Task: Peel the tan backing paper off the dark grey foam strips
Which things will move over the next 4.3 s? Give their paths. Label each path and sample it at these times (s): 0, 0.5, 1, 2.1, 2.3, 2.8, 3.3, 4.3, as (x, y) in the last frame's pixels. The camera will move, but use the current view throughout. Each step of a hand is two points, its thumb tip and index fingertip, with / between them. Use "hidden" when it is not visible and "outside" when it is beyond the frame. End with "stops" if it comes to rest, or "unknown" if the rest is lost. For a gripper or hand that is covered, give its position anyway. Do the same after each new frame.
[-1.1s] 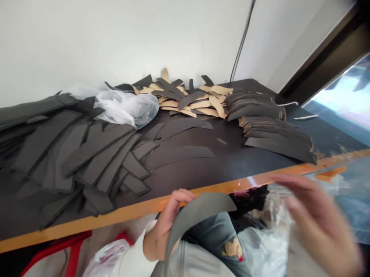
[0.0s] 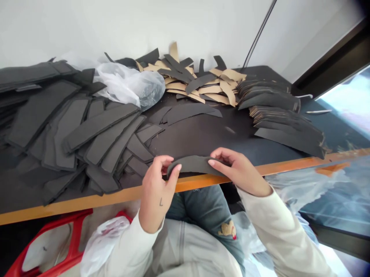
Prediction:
left hand: (178, 166)/(171, 161) (178, 160)/(176, 159) (176, 162)/(176, 159) (176, 161)/(177, 160) (176, 161)/(177, 159) (177, 162)/(177, 160) (170, 161)/(167, 156) (184, 169)/(187, 155)

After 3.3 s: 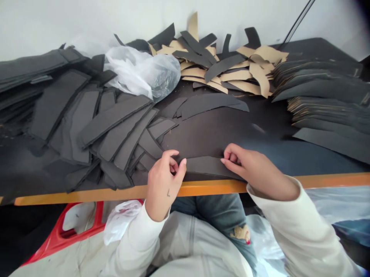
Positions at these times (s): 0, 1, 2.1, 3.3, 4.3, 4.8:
dark grey adhesive foam strip: (204, 165) (209, 167) (225, 173) (220, 172) (209, 175) (219, 100)
wide dark grey base panel: (204, 175) (204, 175) (220, 177) (214, 176) (208, 179) (218, 108)
left hand: (184, 162)/(180, 156) (200, 173)/(203, 157) (236, 207)/(230, 164) (232, 210)/(238, 170) (190, 205)/(195, 178) (75, 156)/(70, 130)
right hand: (223, 160)/(229, 162) (223, 160)/(227, 161) (248, 169)/(252, 167) (267, 171)/(267, 161) (240, 148)/(236, 123) (201, 126)/(197, 112)

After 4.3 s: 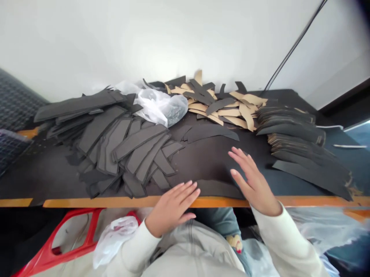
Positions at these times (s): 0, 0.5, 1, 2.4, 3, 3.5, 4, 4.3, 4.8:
dark grey adhesive foam strip: (209, 188) (217, 132) (235, 140) stops
dark grey adhesive foam strip: (312, 178) (312, 178) (312, 178) (312, 178) (312, 168) (230, 173) (213, 177) (205, 180) (228, 171)
wide dark grey base panel: (208, 192) (217, 136) hidden hidden hidden hidden hidden hidden hidden
wide dark grey base panel: (139, 141) (139, 141) (132, 133) (205, 178) (222, 172) (224, 175) stops
small stack of dark grey panels: (208, 132) (211, 130) (212, 129) (228, 142) stops
left hand: (194, 213)/(199, 191) (122, 167)/(128, 151) (155, 156)/(158, 146) (194, 192)/(202, 171) (211, 198)/(216, 187) (212, 185)/(211, 184) (208, 186)/(204, 190) (205, 180)/(201, 186) (174, 163)/(175, 168)
right hand: (231, 170)/(228, 151) (203, 149)/(200, 137) (182, 138)/(176, 129) (224, 183)/(216, 179) (275, 165)/(279, 159) (214, 185)/(214, 183) (205, 190)/(206, 190) (205, 186)/(206, 189) (245, 174)/(241, 174)

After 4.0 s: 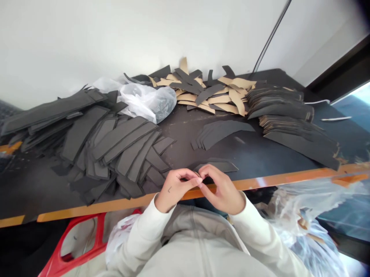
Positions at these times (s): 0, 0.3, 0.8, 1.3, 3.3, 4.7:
dark grey adhesive foam strip: (207, 168) (200, 172) (222, 159) (236, 164) (203, 176) (204, 164)
tan backing paper: hidden hidden (189, 161) (206, 159) hidden hidden
left hand: (204, 178)/(200, 182) (199, 172)/(196, 179) (167, 160)/(169, 164) (180, 169)/(175, 154) (199, 185)/(199, 185) (189, 173)/(194, 168)
right hand: (201, 183)/(202, 182) (200, 178)/(202, 181) (239, 161)/(235, 162) (252, 175)/(252, 170) (311, 197)/(331, 211) (217, 159)/(214, 161)

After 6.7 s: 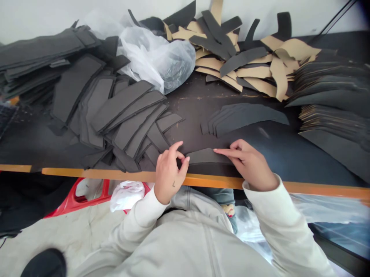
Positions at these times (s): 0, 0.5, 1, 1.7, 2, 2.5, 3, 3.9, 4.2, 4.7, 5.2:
dark grey adhesive foam strip: (203, 155) (204, 156) (210, 156) (230, 156) (230, 154) (231, 154) (220, 162) (273, 120) stops
dark grey adhesive foam strip: (338, 152) (338, 152) (338, 152) (338, 152) (338, 152) (338, 152) (338, 152) (338, 152) (338, 154) (332, 156) (254, 155)
wide dark grey base panel: (204, 168) (204, 168) (204, 168) (225, 163) (224, 161) (223, 160) (216, 164) (235, 128) (235, 128) hidden hidden
wide dark grey base panel: (121, 104) (121, 104) (121, 104) (121, 104) (121, 104) (121, 104) (121, 104) (104, 97) (118, 98) (203, 132) (211, 143)
left hand: (186, 158)/(183, 143) (185, 158)/(183, 145) (203, 167)/(212, 153) (232, 195)/(232, 155) (232, 186)/(234, 154) (228, 181)/(235, 154) (210, 190)/(211, 159) (118, 120)/(95, 86) (150, 131)/(155, 109) (202, 146)/(215, 138) (206, 159)/(222, 149)
right hand: (228, 152)/(214, 150) (228, 151)/(214, 150) (227, 151)/(214, 150) (247, 151)/(248, 148) (247, 152)/(247, 148) (270, 154)/(267, 138) (229, 163)/(231, 142) (288, 137)/(300, 122) (324, 140)/(333, 134) (313, 140)/(312, 141) (262, 144)/(251, 131)

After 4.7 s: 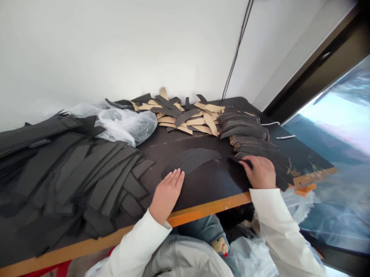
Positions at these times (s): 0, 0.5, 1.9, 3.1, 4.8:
dark grey adhesive foam strip: (259, 166) (215, 180) (192, 193) (183, 220) (184, 233)
wide dark grey base panel: (173, 171) (181, 178) hidden hidden (181, 193)
tan backing paper: hidden hidden (174, 198) (171, 188) hidden
left hand: (174, 184)/(183, 174) (179, 195)/(189, 182) (164, 199)/(165, 205) (163, 203)/(171, 211) (185, 227)/(183, 240)
right hand: (241, 160)/(242, 160) (211, 170)/(204, 162) (195, 195)/(198, 198) (213, 235)/(198, 214) (276, 204)/(288, 207)

